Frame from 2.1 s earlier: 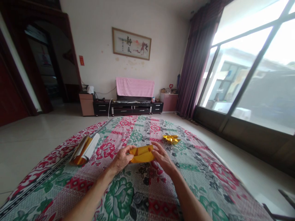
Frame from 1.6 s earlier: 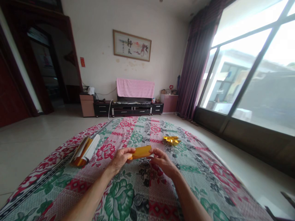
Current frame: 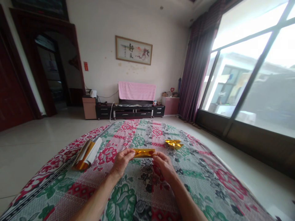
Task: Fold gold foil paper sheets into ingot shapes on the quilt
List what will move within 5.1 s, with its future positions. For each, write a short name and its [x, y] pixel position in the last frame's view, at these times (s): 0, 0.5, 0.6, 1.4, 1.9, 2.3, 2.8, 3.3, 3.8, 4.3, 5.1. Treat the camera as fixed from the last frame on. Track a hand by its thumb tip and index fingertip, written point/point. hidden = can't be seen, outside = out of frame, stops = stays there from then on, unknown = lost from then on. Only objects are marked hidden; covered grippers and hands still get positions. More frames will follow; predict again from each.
left hand: [134, 153]/[135, 153] [135, 154]/[135, 153] [135, 154]/[136, 153] [135, 150]/[135, 149] [134, 149]/[133, 145] stops
right hand: [153, 156]/[152, 156] [154, 154]/[154, 155] [155, 154]/[154, 154] [155, 152]/[155, 150] [154, 152]/[154, 149] [154, 153]/[154, 150] [154, 153]/[154, 150] [155, 152]/[155, 150] [155, 152]/[157, 149] [154, 153]/[156, 151] [155, 153]/[156, 152]

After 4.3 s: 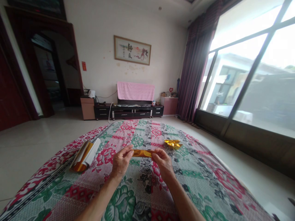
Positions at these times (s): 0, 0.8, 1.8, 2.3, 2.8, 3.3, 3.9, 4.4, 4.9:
right hand: [153, 153]/[155, 151] [155, 154]/[155, 153] [155, 154]/[156, 153] [153, 155]/[154, 152] [152, 158]/[153, 157] [153, 160]/[154, 160] [152, 159]/[154, 159] [153, 157]/[154, 158] [154, 157]/[154, 158]

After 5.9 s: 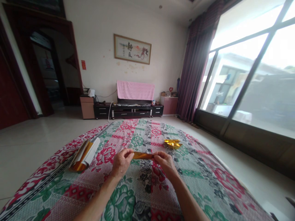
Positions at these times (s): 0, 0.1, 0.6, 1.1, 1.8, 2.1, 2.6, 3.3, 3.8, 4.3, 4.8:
gold foil paper sheet: [143, 156] [143, 156] [144, 157] [144, 160] [145, 164] stops
left hand: [133, 153]/[134, 152] [133, 153]/[134, 152] [134, 154]/[134, 155] [134, 157]/[135, 160] [131, 159]/[132, 163] [132, 160]/[133, 163] [132, 162]/[134, 161] [133, 162]/[137, 164] stops
right hand: [154, 155]/[154, 156] [154, 155]/[154, 156] [156, 156]/[154, 158] [158, 158]/[155, 159] [157, 162]/[154, 162] [157, 162]/[154, 163] [157, 162]/[154, 161] [154, 163]/[153, 164] [155, 164]/[153, 165] [151, 159]/[153, 165] [148, 163]/[153, 164]

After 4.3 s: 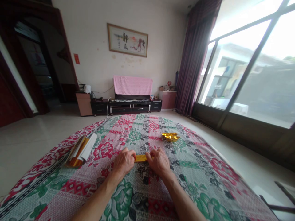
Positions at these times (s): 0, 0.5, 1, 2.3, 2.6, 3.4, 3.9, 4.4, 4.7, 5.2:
left hand: [131, 156]/[135, 158] [132, 156]/[135, 158] [133, 156]/[135, 158] [130, 159]/[134, 158] [128, 160]/[134, 159] [136, 159]/[133, 158] [136, 160]/[134, 158] [136, 160]/[134, 158] [136, 160]/[134, 158] [124, 159]/[131, 153]
right hand: [149, 153]/[151, 158] [146, 157]/[151, 157] [143, 157]/[150, 156] [144, 158]/[150, 157] [144, 158]/[150, 157] [142, 159]/[150, 156] [152, 159]/[152, 159] [158, 158]/[153, 153] [151, 157]/[152, 157] [150, 157]/[152, 158]

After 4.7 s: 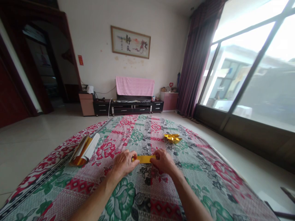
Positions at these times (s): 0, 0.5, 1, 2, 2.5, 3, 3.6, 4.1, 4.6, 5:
gold foil paper sheet: [145, 159] [142, 158] [141, 160] [137, 146] [137, 151] [135, 147] [138, 155] [141, 157] [142, 155] [142, 159]
left hand: [138, 160]/[136, 158] [126, 159]/[134, 153] [130, 161]/[135, 156] [140, 152]/[144, 150] [136, 150]/[136, 153] [134, 147]/[136, 148] [131, 144]/[133, 143] [138, 155]/[139, 150] [137, 154]/[139, 150] [136, 156]/[140, 154]
right hand: [153, 158]/[154, 157] [152, 158]/[154, 159] [149, 164]/[149, 161] [138, 161]/[136, 156] [146, 150]/[146, 147] [139, 156]/[140, 152] [148, 153]/[146, 152] [148, 152]/[147, 147] [149, 152]/[147, 150] [150, 154]/[146, 152]

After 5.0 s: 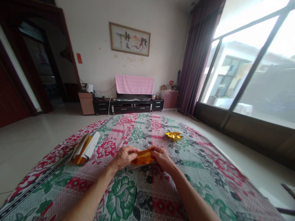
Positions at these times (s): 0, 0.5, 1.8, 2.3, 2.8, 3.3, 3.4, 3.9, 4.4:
gold foil paper sheet: [143, 158] [143, 158] [147, 154] [148, 154] [148, 154] [148, 155] stops
left hand: [137, 155]/[140, 152] [136, 156]/[141, 153] [139, 150]/[144, 149] [139, 149]/[144, 149] [140, 149]/[144, 149] [140, 152]/[145, 152] [140, 151]/[145, 153] [138, 153]/[144, 154] [136, 154]/[144, 155]
right hand: [151, 153]/[147, 151] [152, 153]/[147, 153] [156, 148]/[153, 148] [157, 150]/[154, 149] [156, 149]/[154, 149] [159, 151]/[155, 151] stops

